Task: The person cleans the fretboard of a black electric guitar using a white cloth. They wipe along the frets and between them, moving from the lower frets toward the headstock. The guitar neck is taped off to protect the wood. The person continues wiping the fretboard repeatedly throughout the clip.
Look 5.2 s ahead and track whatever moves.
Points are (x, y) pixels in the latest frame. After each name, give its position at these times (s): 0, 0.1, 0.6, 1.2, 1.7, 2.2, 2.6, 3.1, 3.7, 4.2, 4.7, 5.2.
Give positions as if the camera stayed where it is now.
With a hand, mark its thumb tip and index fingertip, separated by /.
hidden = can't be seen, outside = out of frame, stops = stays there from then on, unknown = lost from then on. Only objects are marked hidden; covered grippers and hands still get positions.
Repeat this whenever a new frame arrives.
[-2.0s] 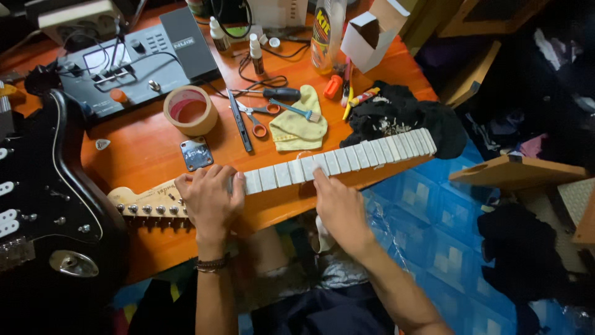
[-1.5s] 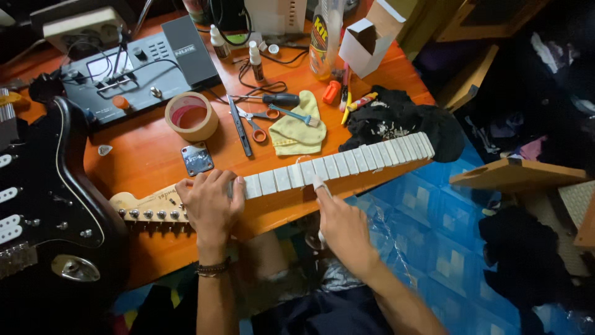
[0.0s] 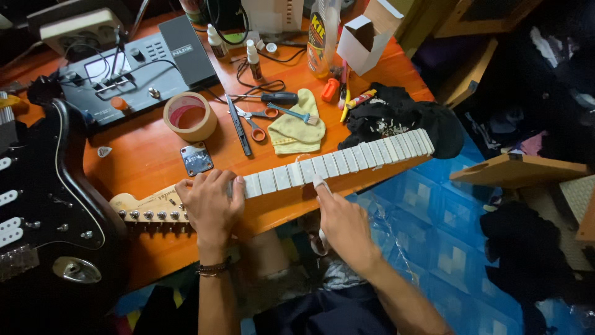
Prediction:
white cloth: (322, 233) (322, 231) (316, 217) (322, 235) (323, 232) (320, 231) (317, 224) (321, 232) stops
right hand: (319, 194)/(315, 185) (317, 190)/(314, 184) (315, 183)/(311, 173) (318, 196)/(314, 186) (318, 196)/(314, 188) (320, 191)/(313, 179) (320, 191)/(312, 178) (319, 194)/(313, 181) stops

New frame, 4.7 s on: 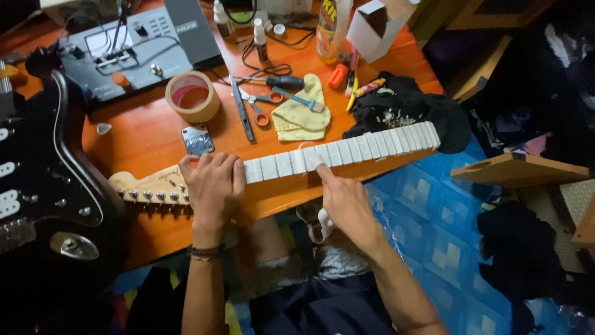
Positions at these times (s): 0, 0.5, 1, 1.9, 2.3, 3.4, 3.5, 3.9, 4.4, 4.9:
left hand: (241, 162)/(239, 168) (246, 162)/(242, 170) (313, 168)/(302, 147) stops

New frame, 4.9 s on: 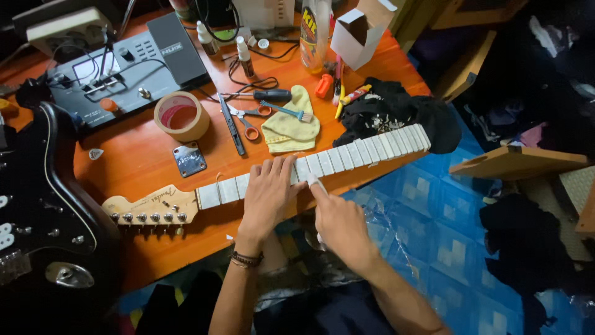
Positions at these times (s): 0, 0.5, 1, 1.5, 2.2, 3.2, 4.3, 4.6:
white cloth: (320, 236) (316, 231) (319, 234) (315, 225) (314, 223) (317, 230) (314, 225) (338, 242)
right hand: (321, 200)/(308, 184) (318, 192)/(307, 178) (319, 201)/(307, 184) (317, 187)/(306, 172) (318, 190)/(306, 175) (317, 188)/(307, 172) (317, 192)/(307, 174) (337, 221)/(327, 206)

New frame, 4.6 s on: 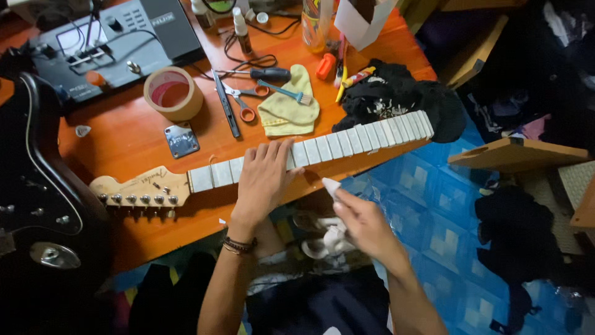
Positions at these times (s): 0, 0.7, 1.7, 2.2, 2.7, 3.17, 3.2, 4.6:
white cloth: (335, 229) (321, 218) (321, 210) (320, 211) (318, 210) (320, 211) (320, 211) (319, 221)
right hand: (335, 209)/(325, 192) (318, 175)/(315, 176) (318, 165)/(319, 170) (321, 166)/(318, 170) (320, 167)/(318, 171) (321, 166)/(318, 174) (321, 166)/(318, 173) (317, 181)/(309, 173)

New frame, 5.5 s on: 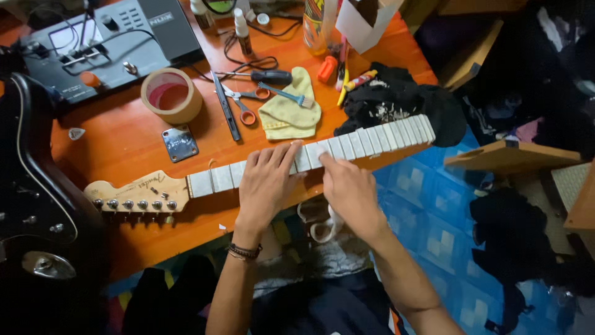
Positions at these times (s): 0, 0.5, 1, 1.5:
right hand: (329, 174)/(320, 165) (329, 182)/(320, 169) (328, 173)/(317, 158) (328, 188)/(321, 170)

